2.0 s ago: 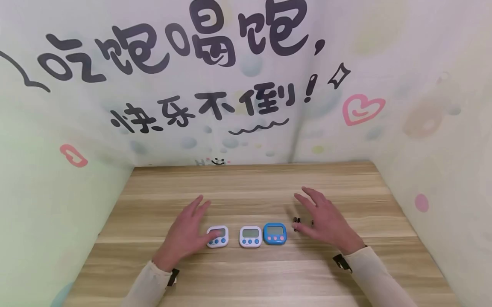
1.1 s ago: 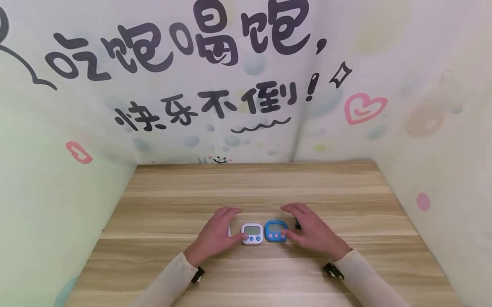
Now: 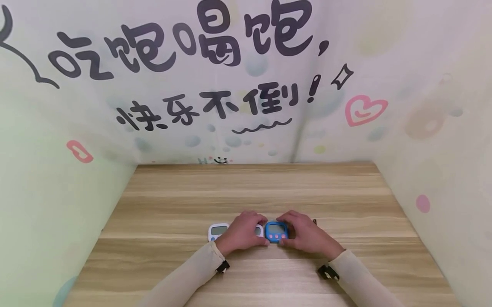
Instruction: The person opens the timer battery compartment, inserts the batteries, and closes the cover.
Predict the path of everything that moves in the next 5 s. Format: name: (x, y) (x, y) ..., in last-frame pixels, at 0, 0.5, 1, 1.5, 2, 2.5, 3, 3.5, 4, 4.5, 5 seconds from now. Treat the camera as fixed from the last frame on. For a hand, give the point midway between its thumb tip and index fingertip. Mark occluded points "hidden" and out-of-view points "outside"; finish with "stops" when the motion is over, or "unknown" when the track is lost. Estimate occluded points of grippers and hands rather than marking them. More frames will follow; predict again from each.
blue digital timer: (277, 231) (277, 232) (277, 229) (274, 220) (269, 218) (268, 218) (268, 217) (268, 216) (266, 216) (266, 219) (266, 221)
left hand: (268, 232) (268, 233) (270, 229) (267, 220) (261, 217) (261, 217) (260, 217) (260, 216) (260, 216) (259, 218) (260, 221)
right hand: (277, 231) (277, 232) (278, 228) (276, 219) (271, 217) (271, 217) (272, 216) (271, 214) (272, 216) (270, 219) (270, 220)

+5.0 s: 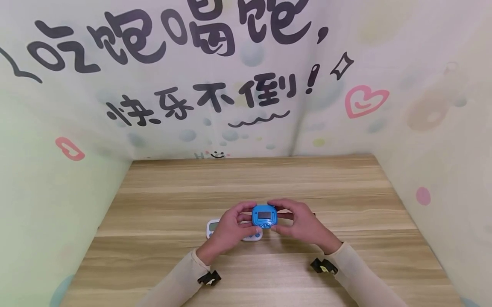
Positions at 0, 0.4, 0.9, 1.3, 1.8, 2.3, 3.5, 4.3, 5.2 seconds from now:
blue battery cover: (264, 224) (265, 226) (263, 225) (263, 223) (272, 217) (274, 220) (274, 219) (275, 219) (282, 224)
right hand: (268, 216) (268, 218) (266, 217) (267, 215) (266, 218) (263, 220) (267, 211) (266, 211) (278, 219)

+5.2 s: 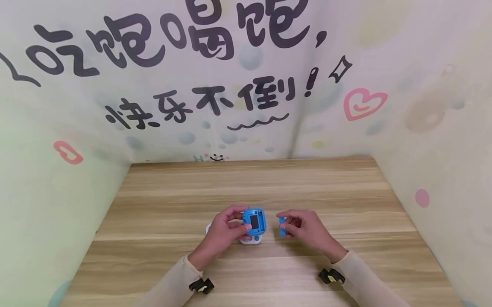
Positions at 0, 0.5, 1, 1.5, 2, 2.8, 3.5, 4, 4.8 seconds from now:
blue battery cover: (282, 227) (285, 242) (287, 246) stops
small black battery: hidden (295, 217) (295, 217) (295, 217) (295, 217) (295, 218) (289, 215) (274, 221) (270, 227)
right hand: (277, 222) (283, 238) (283, 239) (289, 224) (290, 218) (291, 221) (285, 215) (270, 221) (266, 228)

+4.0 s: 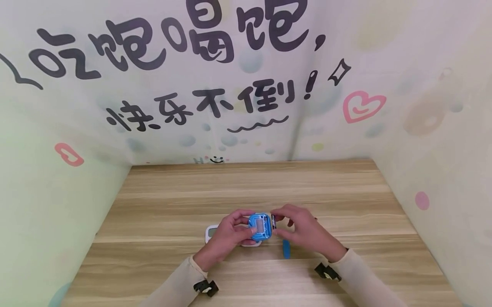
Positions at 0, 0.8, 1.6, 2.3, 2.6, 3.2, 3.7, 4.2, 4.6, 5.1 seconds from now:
blue battery cover: (287, 249) (287, 249) (287, 249) (287, 249) (287, 249) (287, 249) (287, 249) (286, 248) (284, 244) (277, 230)
small black battery: (274, 223) (269, 229) (270, 228) (271, 230) (270, 229) (264, 227) stops
right hand: (270, 223) (266, 230) (265, 227) (266, 231) (265, 228) (274, 227) (280, 239) (283, 249) (281, 244) (275, 227)

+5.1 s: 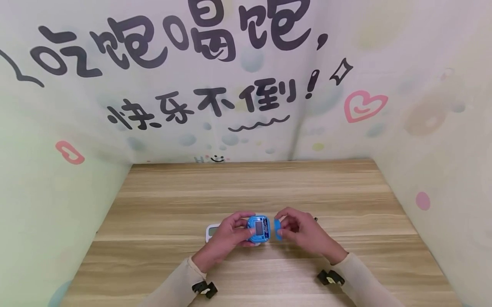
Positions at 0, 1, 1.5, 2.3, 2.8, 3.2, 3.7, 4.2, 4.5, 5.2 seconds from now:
blue digital timer: (259, 229) (261, 230) (260, 232) (264, 232) (262, 229) (263, 223) (262, 218) (265, 217) (265, 221) (277, 228)
left hand: (254, 223) (258, 223) (257, 225) (261, 225) (258, 224) (256, 220) (257, 214) (258, 215) (260, 221) (273, 229)
right hand: (275, 226) (268, 224) (267, 232) (270, 229) (268, 232) (269, 226) (266, 225) (268, 219) (268, 224) (279, 228)

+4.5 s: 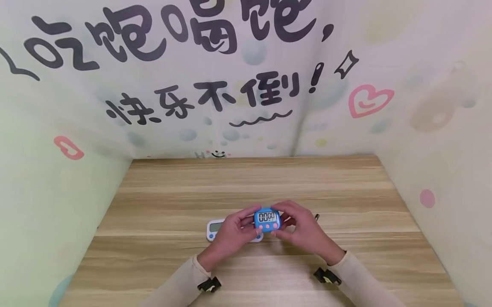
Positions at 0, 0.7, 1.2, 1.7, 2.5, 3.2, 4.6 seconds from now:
blue digital timer: (267, 220) (278, 226) (279, 231) (274, 233) stops
white timer with blue buttons: (256, 237) (256, 237) (256, 237) (256, 237) (252, 234) (251, 232) (261, 221)
left hand: (261, 217) (275, 226) (274, 232) (269, 223) (246, 230) (247, 231) (255, 218)
right hand: (270, 220) (280, 224) (280, 230) (275, 225) (255, 228) (255, 230) (266, 217)

